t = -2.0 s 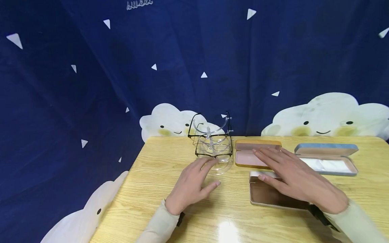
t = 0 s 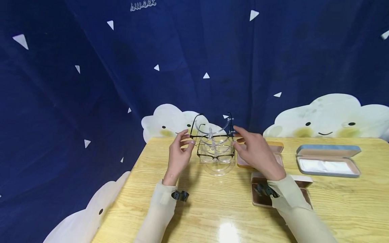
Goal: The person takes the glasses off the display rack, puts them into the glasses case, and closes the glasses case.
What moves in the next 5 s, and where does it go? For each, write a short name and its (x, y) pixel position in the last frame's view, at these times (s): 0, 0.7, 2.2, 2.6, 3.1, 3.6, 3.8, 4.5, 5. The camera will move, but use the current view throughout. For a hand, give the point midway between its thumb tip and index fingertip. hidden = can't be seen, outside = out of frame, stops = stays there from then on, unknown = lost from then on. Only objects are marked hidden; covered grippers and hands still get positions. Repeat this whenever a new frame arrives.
black browline glasses: (212, 136) (211, 136) (223, 147) (236, 154) (245, 162) stops
left hand: (193, 135) (195, 136) (204, 146) (216, 153) (225, 160) stops
right hand: (235, 135) (231, 135) (245, 142) (261, 148) (271, 158) stops

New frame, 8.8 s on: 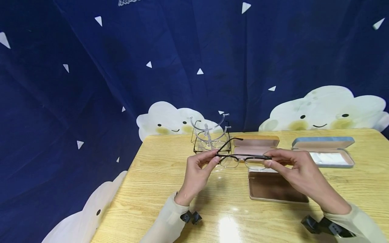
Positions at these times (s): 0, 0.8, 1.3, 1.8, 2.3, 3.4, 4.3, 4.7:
black browline glasses: (243, 159) (242, 159) (242, 159) (243, 158) (243, 158) (247, 165) (261, 179) (268, 182)
left hand: (221, 154) (222, 156) (222, 157) (223, 158) (223, 159) (229, 166) (240, 181) (247, 183)
right hand: (265, 160) (265, 158) (266, 158) (265, 158) (266, 159) (270, 164) (282, 179) (290, 182)

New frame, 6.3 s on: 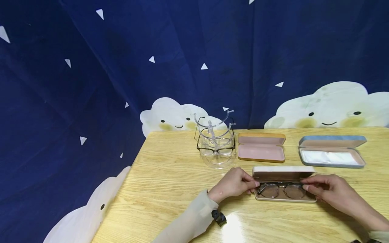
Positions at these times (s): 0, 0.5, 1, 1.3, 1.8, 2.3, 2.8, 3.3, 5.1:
left hand: (260, 186) (256, 182) (254, 180) (253, 180) (250, 168) (252, 167) (252, 168) (252, 169) (252, 180)
right hand: (304, 185) (304, 186) (301, 185) (302, 185) (310, 176) (308, 169) (306, 172) (306, 173) (304, 186)

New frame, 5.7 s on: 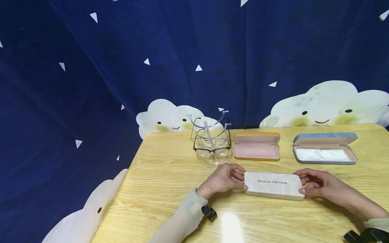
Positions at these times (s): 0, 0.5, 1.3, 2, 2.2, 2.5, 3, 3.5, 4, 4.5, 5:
left hand: (248, 181) (248, 182) (244, 173) (220, 155) (211, 151) (200, 143) (191, 136) (193, 137) (195, 137) (194, 138) (195, 141)
right hand: (298, 182) (298, 183) (301, 175) (272, 154) (264, 148) (252, 143) (238, 137) (230, 133) (228, 135) stops

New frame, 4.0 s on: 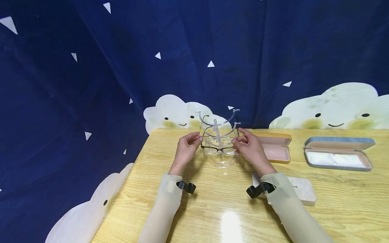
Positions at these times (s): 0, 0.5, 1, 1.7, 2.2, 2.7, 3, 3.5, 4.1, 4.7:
thin silver wire-frame glasses: (219, 139) (218, 139) (218, 143) (220, 147) (225, 152) (236, 156) (240, 160) (248, 164) (251, 165) (252, 166)
left hand: (203, 135) (202, 135) (203, 139) (204, 143) (209, 146) (214, 151) (218, 153) (226, 156) (231, 158) (231, 158)
right hand: (237, 134) (238, 134) (237, 137) (240, 138) (248, 143) (256, 149) (261, 151) (271, 155) (278, 156) (276, 157)

